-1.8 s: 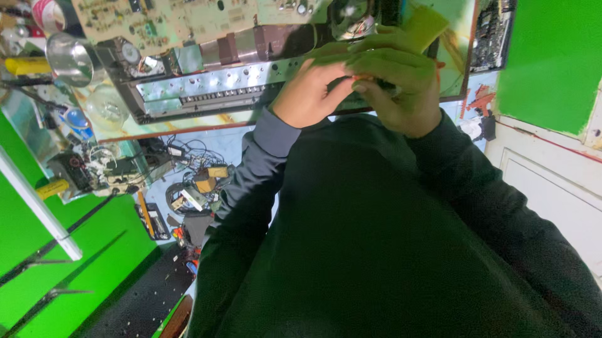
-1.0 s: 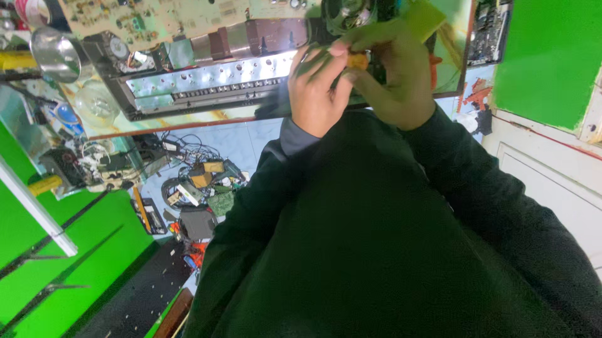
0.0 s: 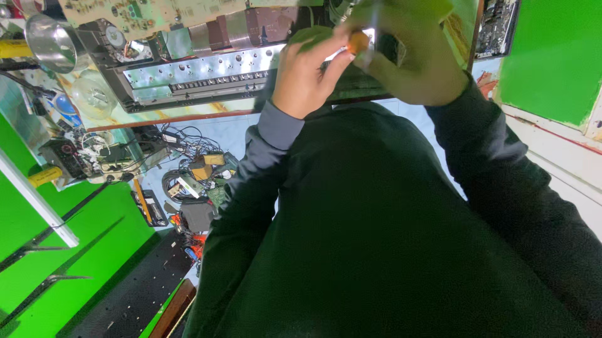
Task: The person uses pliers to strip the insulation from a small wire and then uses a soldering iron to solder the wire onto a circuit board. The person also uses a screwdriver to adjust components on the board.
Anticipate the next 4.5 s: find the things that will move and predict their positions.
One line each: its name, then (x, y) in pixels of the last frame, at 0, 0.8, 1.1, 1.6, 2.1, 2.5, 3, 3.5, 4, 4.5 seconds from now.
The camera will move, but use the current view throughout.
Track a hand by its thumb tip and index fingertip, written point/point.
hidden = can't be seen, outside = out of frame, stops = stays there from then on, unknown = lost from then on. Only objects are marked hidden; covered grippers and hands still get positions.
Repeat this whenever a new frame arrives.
orange and black long screwdriver: (357, 43) (356, 65) (359, 55) (364, 53) (349, 61) (357, 62) (355, 59) (356, 66) (355, 59) (353, 54)
left hand: (353, 51)/(351, 32) (352, 73)/(356, 56) (351, 72)/(357, 46) (362, 62)/(350, 39) (355, 67)/(351, 51) (357, 70)/(365, 53) (358, 73)/(358, 40) (353, 74)/(357, 51) (360, 63)/(361, 22) (356, 61)/(367, 40)
right hand: (363, 52)/(352, 35) (350, 81)/(359, 41) (352, 64)/(364, 51) (356, 66)/(365, 37) (356, 56)/(347, 48) (358, 58)/(348, 52) (355, 66)/(347, 48) (346, 77)/(352, 50) (352, 65)/(350, 42) (354, 60)/(357, 39)

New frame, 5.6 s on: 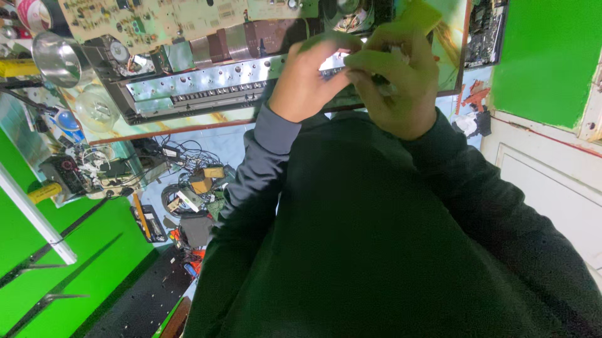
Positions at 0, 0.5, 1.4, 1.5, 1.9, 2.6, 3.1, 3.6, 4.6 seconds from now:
orange and black long screwdriver: (350, 68) (355, 65) (356, 59) (356, 60) (357, 54) (355, 63) (356, 57) (358, 60) (349, 43)
left hand: (353, 73)/(353, 45) (349, 70)/(350, 41) (348, 73)/(351, 51) (346, 71)/(349, 50) (346, 68)/(348, 38) (349, 69)/(347, 43) (351, 67)/(350, 43) (353, 69)/(348, 44) (343, 56)/(342, 38)
right hand: (356, 71)/(357, 58) (353, 67)/(353, 46) (360, 64)/(358, 42) (370, 61)/(361, 45) (359, 62)/(366, 43) (354, 68)/(356, 44) (349, 69)/(361, 37) (350, 64)/(360, 42) (352, 64)/(353, 50)

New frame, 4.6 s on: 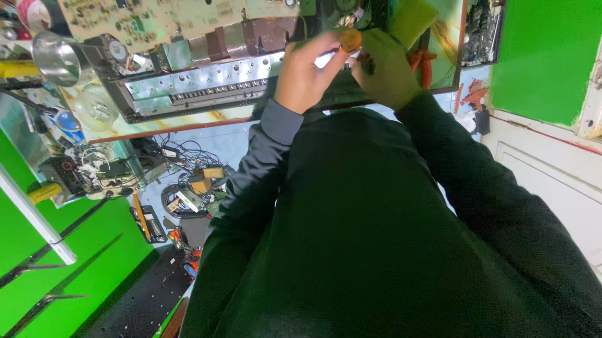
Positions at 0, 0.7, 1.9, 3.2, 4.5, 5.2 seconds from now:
orange and black long screwdriver: (350, 41) (344, 29) (272, 17) (302, 26) (299, 31) (291, 36)
left hand: (344, 54)/(343, 35) (341, 54)/(343, 46) (276, 30)/(291, 18) (247, 38)/(309, 32) (239, 40)/(305, 37) (237, 50)/(298, 52)
right hand: (352, 62)/(354, 49) (341, 58)/(347, 56) (340, 65)/(339, 60) (329, 82)/(327, 71) (327, 93)/(319, 80) (322, 92)/(323, 85)

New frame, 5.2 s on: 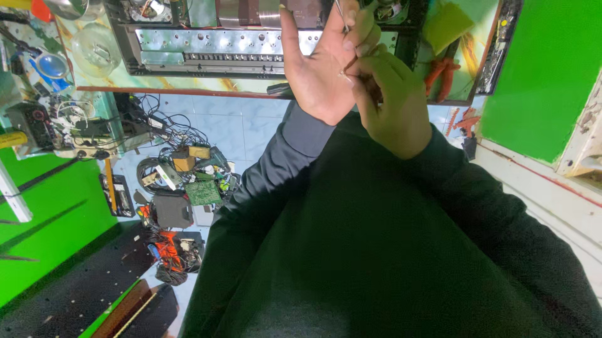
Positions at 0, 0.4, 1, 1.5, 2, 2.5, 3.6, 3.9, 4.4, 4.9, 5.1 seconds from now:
orange and black long screwdriver: (341, 13) (302, 26) (114, 86) (90, 70) outside outside outside outside outside (292, 60) (329, 98)
small metal screw: (343, 74) (323, 92) (225, 90) (165, 89) (119, 23) hidden hidden outside outside (219, 6) (260, 32)
left hand: (280, 13)/(346, 31) (258, 45)/(319, 50) (176, 115)/(199, 127) (161, 97)/(168, 87) (119, 34)/(121, 28) outside outside outside outside outside (250, 21)/(256, 24)
right hand: (352, 79)/(355, 72) (329, 97)/(331, 85) (225, 151)/(221, 142) (170, 94)/(168, 86) (127, 29)/(128, 23) outside outside outside outside (229, 20)/(233, 13) (265, 44)/(266, 39)

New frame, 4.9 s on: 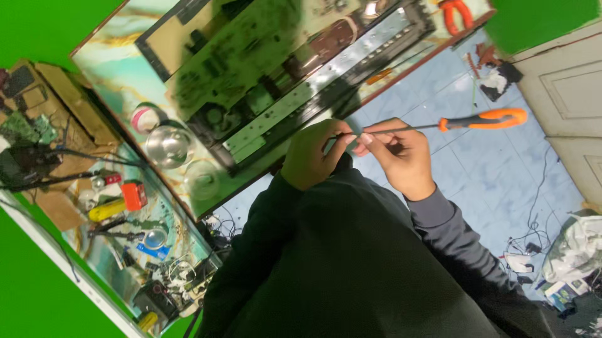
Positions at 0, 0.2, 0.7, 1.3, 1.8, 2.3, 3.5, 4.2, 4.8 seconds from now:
orange and black long screwdriver: (459, 123) (504, 127) (527, 85) (579, 4) outside outside outside outside outside
small metal screw: (356, 134) (390, 129) (406, 81) hidden hidden hidden hidden hidden hidden
left hand: (345, 136)/(345, 133) (382, 127)/(386, 125) (397, 78)/(402, 72) (414, 11)/(411, 11) (433, 3)/outside (424, 15)/(413, 16) (429, 21)/(420, 19) outside outside
right hand: (367, 138)/(365, 132) (397, 134)/(395, 131) (413, 88)/(415, 83) (446, 15)/(450, 8) outside (434, 8)/(431, 8) (438, 5)/(436, 8) (432, 9)/(426, 10) outside

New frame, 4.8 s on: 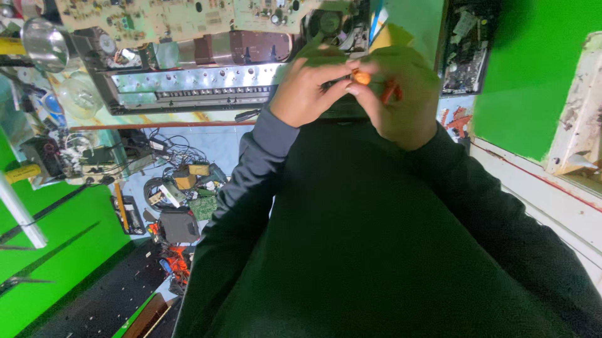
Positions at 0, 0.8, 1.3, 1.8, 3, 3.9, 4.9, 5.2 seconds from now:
orange and black long screwdriver: (360, 77) (359, 75) (363, 70) (366, 64) (346, 60) (341, 74) (362, 85) (345, 86)
left hand: (350, 87)/(356, 68) (349, 86)/(357, 66) (356, 86)/(359, 69) (350, 78)/(358, 59) (340, 73)/(341, 57) (329, 78)/(338, 66) (360, 88)/(355, 75) (348, 86)/(340, 70)
right hand: (350, 83)/(363, 65) (348, 84)/(353, 66) (356, 71)/(345, 59) (356, 66)/(356, 61) (340, 65)/(336, 49) (329, 74)/(328, 61) (370, 86)/(357, 87) (350, 88)/(337, 81)

